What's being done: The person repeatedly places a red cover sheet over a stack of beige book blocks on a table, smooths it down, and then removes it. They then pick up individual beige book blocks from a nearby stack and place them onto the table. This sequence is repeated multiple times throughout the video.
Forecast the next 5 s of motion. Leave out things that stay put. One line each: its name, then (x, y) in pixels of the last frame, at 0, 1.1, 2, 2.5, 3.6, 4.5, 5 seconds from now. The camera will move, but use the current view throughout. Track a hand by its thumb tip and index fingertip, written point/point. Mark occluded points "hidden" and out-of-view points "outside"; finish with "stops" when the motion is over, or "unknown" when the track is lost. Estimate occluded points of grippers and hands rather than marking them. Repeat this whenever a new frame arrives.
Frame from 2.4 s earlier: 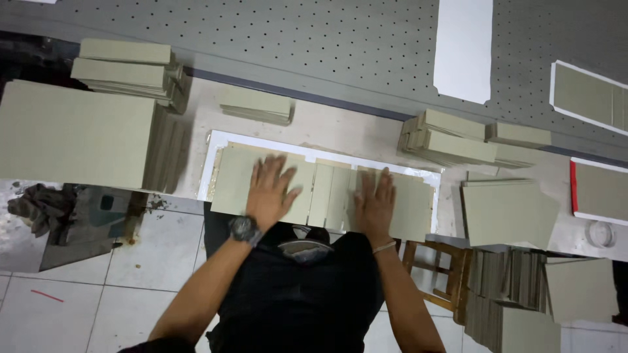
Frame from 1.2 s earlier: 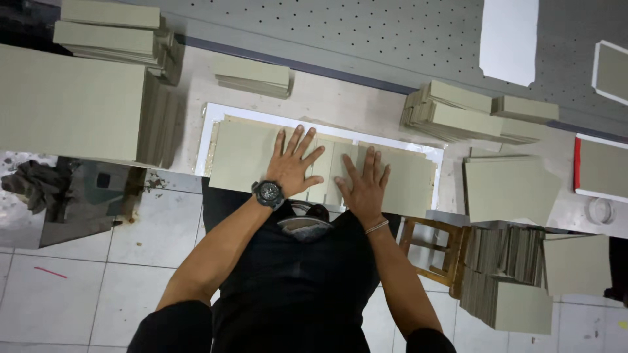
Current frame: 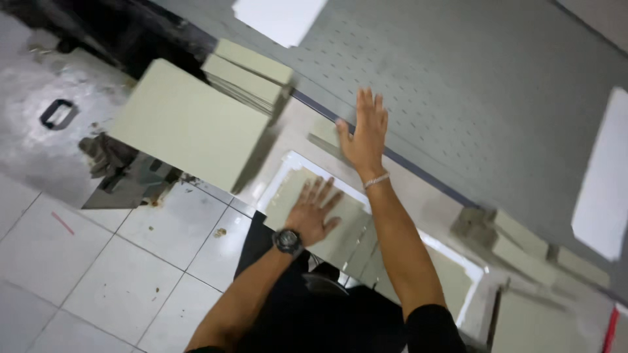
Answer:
red cover sheet with white back: (280, 18) outside (549, 121) (415, 292) (380, 258) (365, 246) (366, 246)
left hand: (341, 221)/(344, 192) (335, 215)/(339, 190) (369, 159)/(341, 148) (293, 196)/(291, 188) (286, 178)/(298, 169) (282, 175)/(293, 163) (288, 173)/(293, 165)
right hand: (337, 121)/(360, 90) (323, 36)/(328, 5) unknown

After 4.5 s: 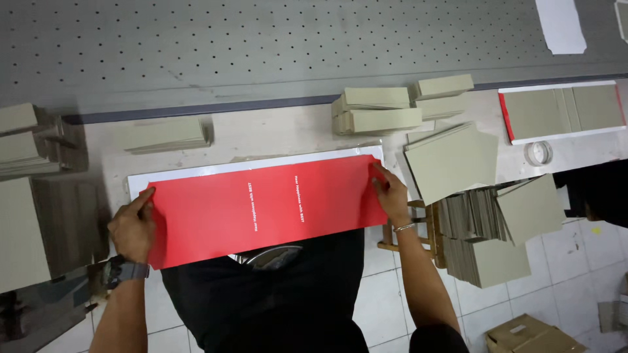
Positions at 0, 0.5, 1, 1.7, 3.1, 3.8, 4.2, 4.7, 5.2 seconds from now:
red cover sheet with white back: (267, 208) (273, 204) (276, 198) (278, 198) (275, 197) (426, 41) stops
narrow beige spine strip: hidden hidden hidden hidden hidden hidden (180, 133) (194, 139) (275, 221)
narrow beige spine strip: hidden hidden hidden hidden hidden hidden (181, 136) (198, 141) (283, 221)
left hand: (147, 205)/(148, 187) (153, 199)/(152, 188) (181, 206)/(150, 190) (179, 207)/(150, 191) (177, 247)/(184, 226) (108, 16)/outside (171, 149)/(166, 125) (195, 166)/(183, 141) (278, 223)/(263, 215)
right hand: (375, 180)/(375, 163) (370, 175)/(373, 163) (195, 215)/(206, 183) (313, 188)/(331, 165) (378, 209)/(369, 198) (459, 10)/outside (329, 112)/(336, 89) (290, 184)/(290, 161) (278, 239)/(286, 239)

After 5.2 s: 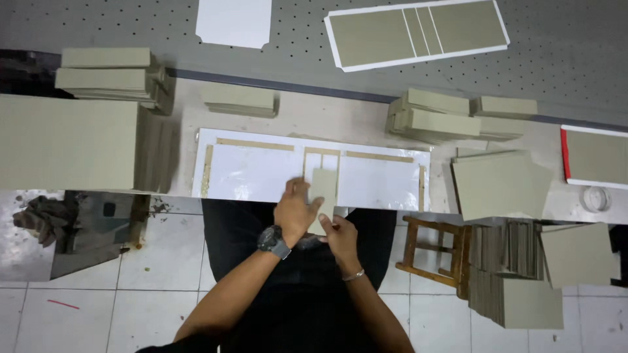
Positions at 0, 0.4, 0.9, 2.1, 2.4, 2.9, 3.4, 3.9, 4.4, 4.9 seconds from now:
narrow beige spine strip: (318, 199) (313, 190) (313, 181) (321, 187) (319, 178) stops
narrow beige spine strip: (325, 201) (327, 198) (331, 192) (337, 182) stops
beige cover board: hidden hidden hidden (516, 184) (518, 185) (543, 208) (564, 300) (435, 231) (387, 188) (379, 175)
beige cover board: hidden hidden hidden hidden hidden (494, 179) (508, 182) (368, 183) (256, 180) (261, 171)
left hand: (323, 199)/(310, 189) (320, 206)/(316, 173) (318, 201)/(314, 167) (341, 197)/(342, 151) (412, 208)/(422, 174) (469, 184)/(477, 168) (486, 207)/(493, 197) (326, 204)/(359, 200) (235, 213)/(252, 203) (243, 210)/(258, 194)
right hand: (318, 215)/(322, 219) (327, 203)/(325, 213) (330, 198)/(329, 212) (392, 195)/(407, 176) (484, 226)/(505, 200) (528, 246)/(535, 231) (520, 317)/(529, 317) (420, 259)/(426, 263) (387, 215)/(389, 216) (377, 201)/(379, 199)

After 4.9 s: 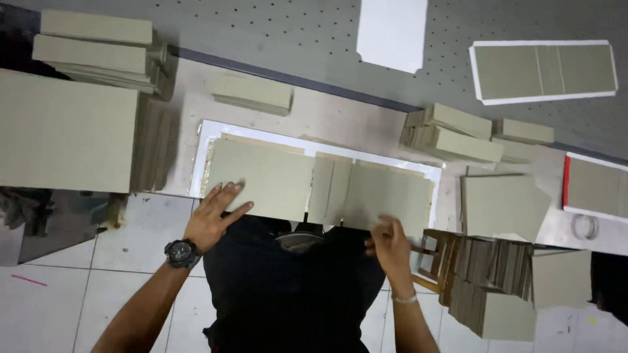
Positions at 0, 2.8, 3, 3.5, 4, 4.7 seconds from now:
red cover sheet with white back: (391, 34) (411, 217) (347, 221) (326, 203) (321, 196) (319, 196)
beige cover board: (259, 180) (222, 153) stops
left hand: (236, 221)/(253, 204) (252, 172)/(237, 166) (218, 173)/(226, 160) (207, 162)/(217, 147) stops
right hand: (379, 222)/(379, 218) (592, 221)/(594, 239) (474, 232)/(476, 219) (446, 212)/(447, 201) (437, 203)/(440, 190) (430, 196)/(432, 183)

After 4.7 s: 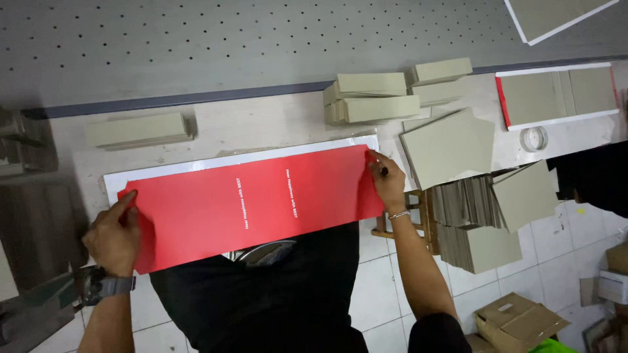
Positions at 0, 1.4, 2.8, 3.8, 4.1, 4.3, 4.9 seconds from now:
red cover sheet with white back: (260, 204) (256, 207) (255, 206) (159, 10) stops
narrow beige spine strip: hidden hidden hidden hidden (139, 127) (121, 131) (161, 146)
narrow beige spine strip: hidden hidden hidden hidden (141, 131) (124, 134) (170, 147)
left hand: (130, 210)/(131, 191) (153, 211)/(134, 194) (176, 250)/(173, 224) (53, 51)/outside (100, 119)/(76, 92) (76, 150)/(53, 123) (164, 187)/(177, 178)
right hand: (373, 164)/(371, 150) (266, 194)/(280, 168) (359, 215)/(358, 193) (379, 10)/outside (186, 121)/(177, 93) (158, 139)/(149, 109) (179, 180)/(188, 152)

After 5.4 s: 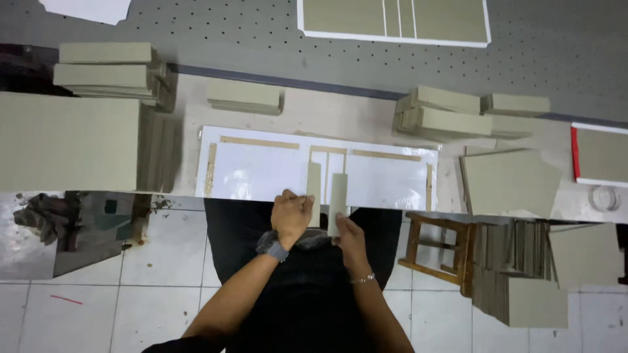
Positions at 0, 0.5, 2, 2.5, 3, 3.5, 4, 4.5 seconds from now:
narrow beige spine strip: (313, 194) (316, 193) (321, 180) stops
narrow beige spine strip: (338, 204) (335, 196) (338, 180) stops
beige cover board: (510, 183) (510, 183) (530, 183) (531, 192) (592, 304) (476, 265) (393, 196) (388, 186)
beige cover board: hidden hidden hidden hidden (504, 179) (495, 188) (250, 172) (256, 179)
left hand: (313, 197)/(307, 204) (322, 204)/(315, 166) (404, 209)/(420, 173) (454, 187)/(467, 169) (475, 209)/(482, 194) (413, 213)/(438, 194) (259, 209)/(254, 210) (277, 208)/(271, 206)
right hand: (338, 213)/(336, 218) (344, 217)/(353, 216) (484, 214)/(511, 198) (516, 222)/(517, 206) (542, 311)/(544, 306) (450, 286)/(454, 295) (389, 210)/(395, 227) (394, 215)/(385, 224)

